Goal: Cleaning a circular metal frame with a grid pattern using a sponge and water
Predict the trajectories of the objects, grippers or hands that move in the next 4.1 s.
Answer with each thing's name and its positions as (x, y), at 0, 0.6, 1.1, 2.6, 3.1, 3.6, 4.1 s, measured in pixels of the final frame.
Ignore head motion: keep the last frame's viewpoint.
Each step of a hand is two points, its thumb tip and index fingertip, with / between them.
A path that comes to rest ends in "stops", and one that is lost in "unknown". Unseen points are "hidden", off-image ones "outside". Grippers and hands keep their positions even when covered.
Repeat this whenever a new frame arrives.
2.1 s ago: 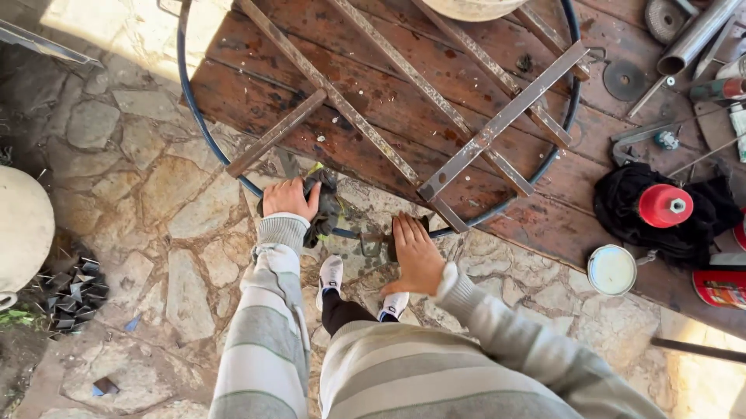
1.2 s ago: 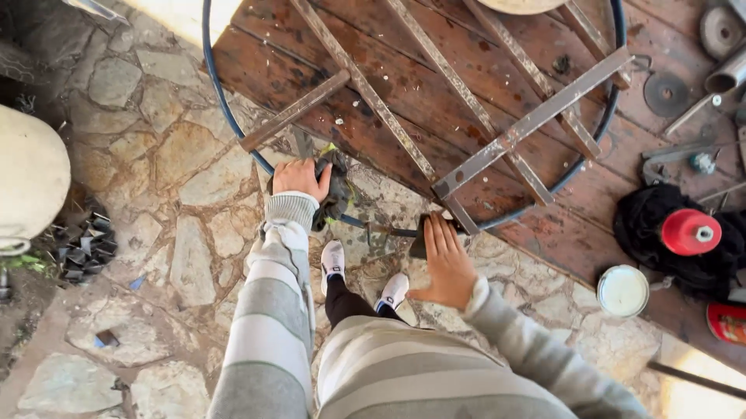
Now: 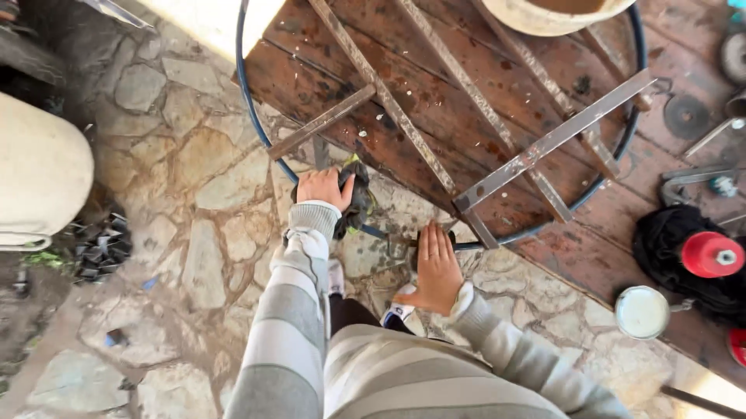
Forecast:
right hand: (394, 306)/(422, 230) (396, 290)/(418, 231) (403, 294)/(422, 226) (422, 267)/(419, 232) (417, 279)/(416, 230) (423, 281)/(420, 235) (447, 268)/(434, 239)

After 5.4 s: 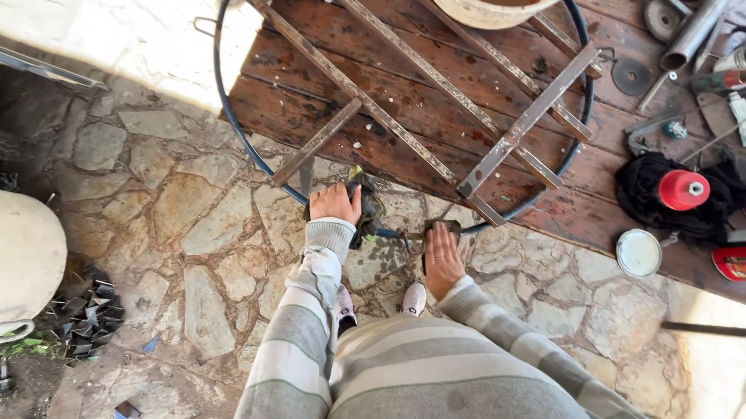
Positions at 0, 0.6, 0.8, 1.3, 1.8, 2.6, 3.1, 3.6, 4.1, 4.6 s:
black sanding sponge: (441, 239) (465, 238) (459, 235) (454, 233) (440, 240) (450, 243) (461, 242) (446, 249) (440, 247) (460, 237)
right hand: (435, 268)/(426, 230) (455, 269)/(448, 223) (453, 253)/(447, 220) (457, 253)/(447, 227) (449, 268)/(430, 230) (449, 259)/(442, 230) (454, 258)/(453, 232) (446, 271)/(438, 234) (442, 276)/(432, 231) (455, 259)/(454, 220)

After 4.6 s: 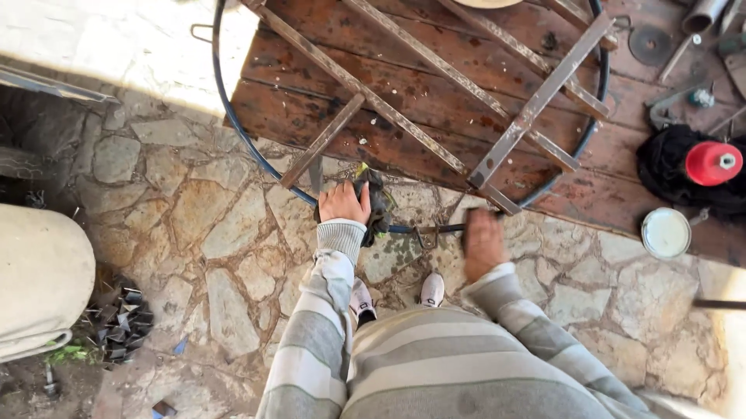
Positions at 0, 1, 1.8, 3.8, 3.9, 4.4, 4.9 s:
right hand: (474, 252)/(471, 212) (462, 256)/(457, 231) (465, 231)/(468, 224) (461, 213)/(478, 221) (462, 214)/(480, 219) (458, 214)/(476, 222) (466, 212)/(462, 217)

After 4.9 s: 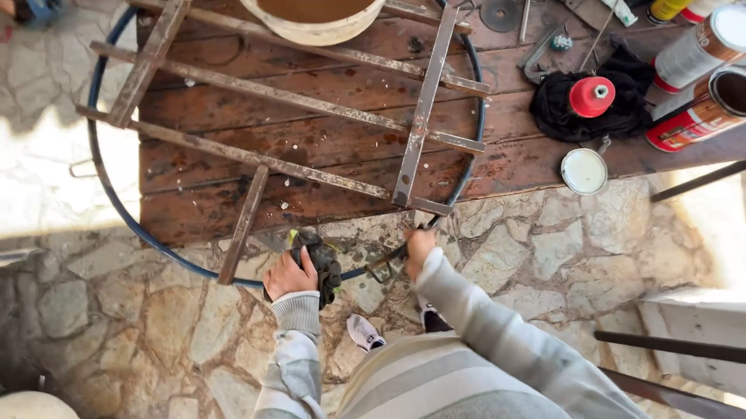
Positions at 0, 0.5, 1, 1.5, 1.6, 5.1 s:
black sanding sponge: (417, 236) (407, 244) (530, 253) (550, 236) (548, 233) (446, 177)
dark grey and yellow rag: (318, 262) (316, 259) (327, 260) (421, 236) (414, 225) hidden
circular metal frame with grid bars: (288, 114) (288, 114) (288, 114) (288, 114) (288, 114) (308, 112)
left hand: (303, 247)/(291, 255) (304, 246)/(292, 256) (322, 250)/(309, 255) (406, 228)/(373, 215) (437, 243)/(397, 226) unknown
right hand: (402, 227)/(403, 231) (387, 232)/(398, 236) (531, 238)/(538, 238) (551, 223)/(553, 223) (546, 219)/(549, 218) (448, 158)/(442, 155)

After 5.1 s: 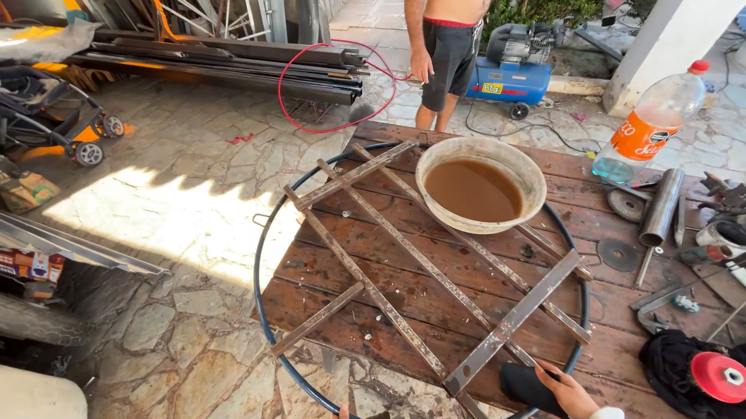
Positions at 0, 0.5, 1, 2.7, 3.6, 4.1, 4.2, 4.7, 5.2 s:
black sanding sponge: (528, 385) (493, 407) (450, 403) hidden (513, 198) (518, 228) (514, 231) (419, 390) (331, 395)
dark grey and yellow rag: hidden hidden hidden outside outside outside (249, 414) (269, 277) (289, 275)
circular metal frame with grid bars: (420, 270) (433, 260) (424, 261) (430, 252) stops
right hand: (535, 367)/(529, 360) (508, 402)/(510, 384) (469, 398)/(475, 387) unknown

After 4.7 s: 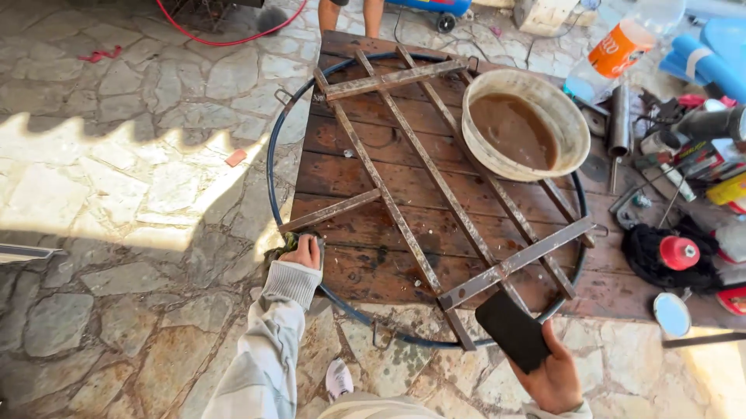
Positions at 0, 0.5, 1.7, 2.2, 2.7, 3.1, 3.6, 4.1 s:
black sanding sponge: (513, 329) (430, 359) (415, 341) (407, 336) (414, 336) (414, 326) (427, 339) (411, 338)
dark grey and yellow rag: (294, 246) (312, 238) stops
left hand: (315, 239)/(311, 241) (339, 246)/(325, 237) (334, 246)/(322, 233) stops
right hand: (549, 320)/(520, 311) (412, 368)/(431, 333) (402, 363)/(415, 321) (400, 362)/(411, 317) (406, 356)/(409, 317) (399, 347)/(412, 311) (416, 357)/(425, 317) (407, 366)/(413, 318)

